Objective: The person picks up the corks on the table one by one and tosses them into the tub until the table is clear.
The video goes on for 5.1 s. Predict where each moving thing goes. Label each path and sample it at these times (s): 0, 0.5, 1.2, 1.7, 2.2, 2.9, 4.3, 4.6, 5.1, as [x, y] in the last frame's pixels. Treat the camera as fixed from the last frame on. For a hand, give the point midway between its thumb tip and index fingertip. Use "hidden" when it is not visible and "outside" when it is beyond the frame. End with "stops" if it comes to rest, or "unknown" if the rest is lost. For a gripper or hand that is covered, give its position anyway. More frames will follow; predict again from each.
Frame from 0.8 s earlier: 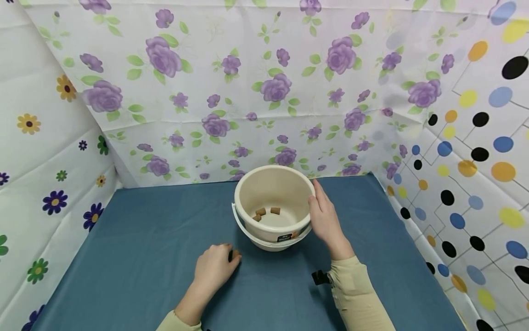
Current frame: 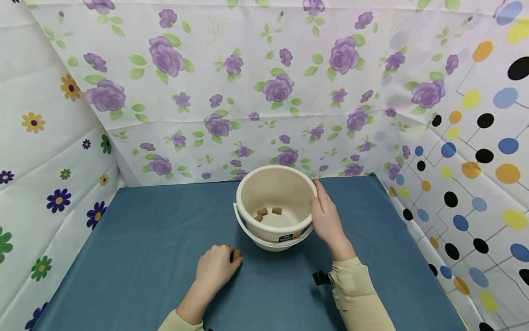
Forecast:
small brown cork: [236, 254] [237, 255] [236, 254] [237, 255] [239, 255] [238, 255] [221, 250] [221, 240] [223, 228]
left hand: [236, 259] [237, 258] [236, 259] [235, 261] [236, 260] [234, 258] [220, 249] [220, 239] [222, 227]

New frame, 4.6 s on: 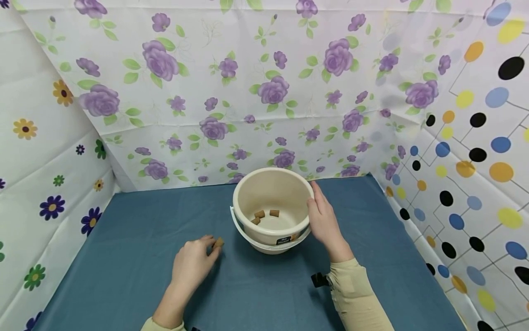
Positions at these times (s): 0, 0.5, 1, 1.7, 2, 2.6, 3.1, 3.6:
small brown cork: [218, 244] [220, 231] [228, 214] [263, 210] [282, 210] [293, 211] [295, 211] hidden
left hand: [217, 243] [219, 231] [227, 214] [261, 209] [280, 210] [291, 211] stops

